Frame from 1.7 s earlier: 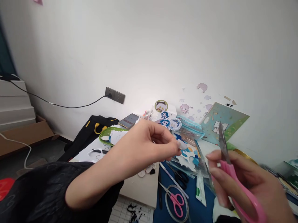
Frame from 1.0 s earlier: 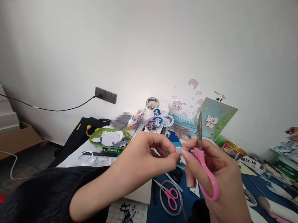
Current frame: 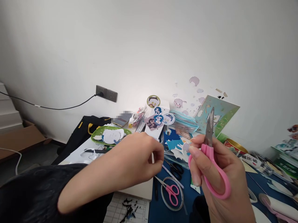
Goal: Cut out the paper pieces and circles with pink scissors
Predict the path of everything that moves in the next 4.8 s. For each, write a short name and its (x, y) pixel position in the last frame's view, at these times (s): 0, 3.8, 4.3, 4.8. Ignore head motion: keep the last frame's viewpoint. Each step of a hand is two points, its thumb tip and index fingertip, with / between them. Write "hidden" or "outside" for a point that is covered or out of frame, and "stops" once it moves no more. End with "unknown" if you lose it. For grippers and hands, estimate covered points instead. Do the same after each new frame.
pink-handled scissors: (209, 151) hidden (208, 152) (199, 143)
small white paper piece: (187, 148) (174, 138) (184, 147) (177, 142)
left hand: (158, 161)/(158, 170) (175, 141)/(174, 151) (185, 155)/(185, 161) (184, 143)/(181, 152)

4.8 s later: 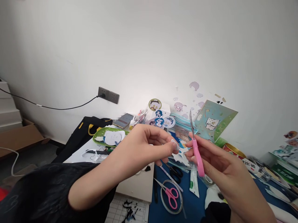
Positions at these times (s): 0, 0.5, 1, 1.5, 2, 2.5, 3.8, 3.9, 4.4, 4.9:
pink-handled scissors: (195, 146) (204, 148) (202, 146) (177, 153) (184, 164) (179, 170) (175, 166) (175, 166) (175, 166) (189, 157)
small white paper piece: (175, 144) (171, 139) (169, 137) (170, 137) (166, 135) (168, 136) (165, 135) (165, 135) (164, 133) (170, 136)
left hand: (181, 145)/(178, 153) (177, 141)/(172, 149) (174, 137)/(170, 145) (175, 137)/(172, 145) (172, 136)/(164, 142) (175, 139)/(165, 145) (170, 138)/(158, 144) (171, 137)/(159, 143) (171, 136)/(160, 142) (177, 138)/(167, 144)
right hand: (191, 156)/(188, 135) (191, 155)/(189, 145) (204, 153)/(192, 143) (170, 157)/(166, 142) (165, 185)/(169, 164) (168, 180)/(158, 172) (165, 168)/(155, 167) (164, 169)/(155, 166) (163, 167)/(155, 164) (173, 162)/(172, 155)

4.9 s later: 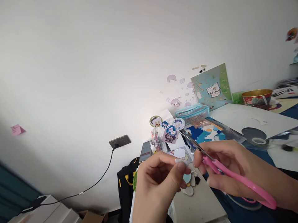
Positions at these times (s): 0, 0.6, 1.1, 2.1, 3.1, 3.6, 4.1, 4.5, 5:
pink-handled scissors: (212, 163) (222, 149) (218, 149) (220, 151) (209, 178) (211, 186) stops
small white paper piece: (181, 162) (201, 163) (201, 159) (198, 159) (181, 161) (178, 163) stops
left hand: (186, 160)/(184, 171) (212, 167)/(206, 170) (204, 160)/(200, 156) (205, 161)/(199, 162) (179, 157)/(182, 169) (176, 157)/(179, 171) (175, 157)/(177, 169) (177, 158)/(179, 171) (174, 159)/(177, 174)
right hand: (202, 182)/(198, 172) (201, 161)/(208, 158) (200, 157)/(206, 155) (202, 160)/(207, 158) (199, 195)/(200, 195) (202, 206)/(195, 202) (205, 202)/(194, 195) (206, 204)/(194, 198) (205, 204)/(192, 198)

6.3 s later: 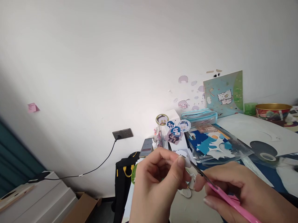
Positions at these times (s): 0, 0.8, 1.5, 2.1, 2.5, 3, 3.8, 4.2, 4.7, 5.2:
pink-handled scissors: (215, 188) (218, 189) (227, 168) (236, 173) (237, 158) (227, 209) (227, 209) (225, 205) (226, 204) (221, 190)
small white paper piece: (186, 162) (187, 164) (198, 170) (220, 175) (218, 173) (199, 202) outside (218, 221) (215, 221) (213, 221)
left hand: (186, 157)/(183, 173) (189, 158)/(185, 173) (201, 166)/(197, 180) (218, 184)/(227, 191) (217, 178)/(222, 182) (198, 208)/(203, 204) (217, 218)/(213, 221) (216, 218)/outside (216, 220)/outside (215, 217)/outside
right hand: (205, 196)/(198, 194) (209, 202)/(201, 202) (212, 185)/(211, 180) (231, 173)/(231, 179) (231, 167)/(224, 161) (212, 213)/(214, 207) (218, 221)/(218, 215) (217, 218)/(219, 215) (218, 222)/(216, 208) (223, 199)/(213, 179)

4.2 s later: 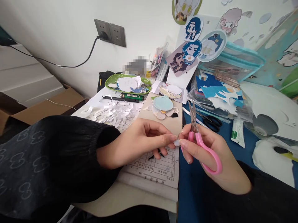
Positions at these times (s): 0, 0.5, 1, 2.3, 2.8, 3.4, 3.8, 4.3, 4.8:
pink-handled scissors: (197, 136) (199, 135) (198, 126) (198, 142) (197, 171) (197, 175) (198, 176) (196, 175) (194, 174)
small white paper piece: (177, 142) (174, 141) (171, 140) (164, 135) (162, 139) (162, 143) (162, 145) stops
left hand: (177, 140)/(178, 147) (176, 141)/(175, 150) (176, 139)/(172, 147) (165, 133)/(163, 137) (165, 136)/(160, 140) (164, 139)/(160, 143) (162, 141)/(160, 145) stops
right hand: (177, 140)/(181, 139) (176, 143)/(181, 134) (195, 132)/(195, 115) (202, 161)/(182, 132) (187, 197)/(181, 184) (182, 190)/(179, 191) (184, 185)/(177, 189) (182, 182)/(180, 191) (180, 178)/(180, 189)

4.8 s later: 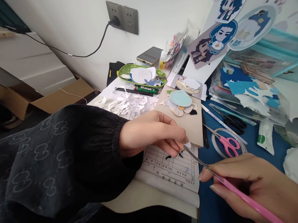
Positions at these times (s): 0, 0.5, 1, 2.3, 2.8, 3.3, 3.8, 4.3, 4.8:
pink-handled scissors: (220, 179) (222, 178) (226, 179) (221, 179) (224, 142) (216, 146) (239, 132) (221, 139) (276, 142)
small white paper piece: (188, 145) (190, 139) (189, 140) (188, 144) (196, 139) (195, 150) (198, 143) (198, 136) (196, 137)
left hand: (188, 141)/(186, 144) (192, 136)/(188, 141) (192, 137)/(189, 142) (191, 140)/(188, 143) (203, 140)/(194, 141) (200, 157)/(198, 159) (211, 153)/(197, 150) (214, 139)/(195, 141) (210, 142)/(192, 140)
right hand: (203, 182)/(201, 193) (207, 188)/(203, 187) (207, 189)/(201, 192) (206, 184)/(204, 186) (201, 145)/(200, 142) (192, 146)/(195, 143) (229, 140)/(217, 124) (223, 150)/(216, 128) (243, 138)/(228, 127)

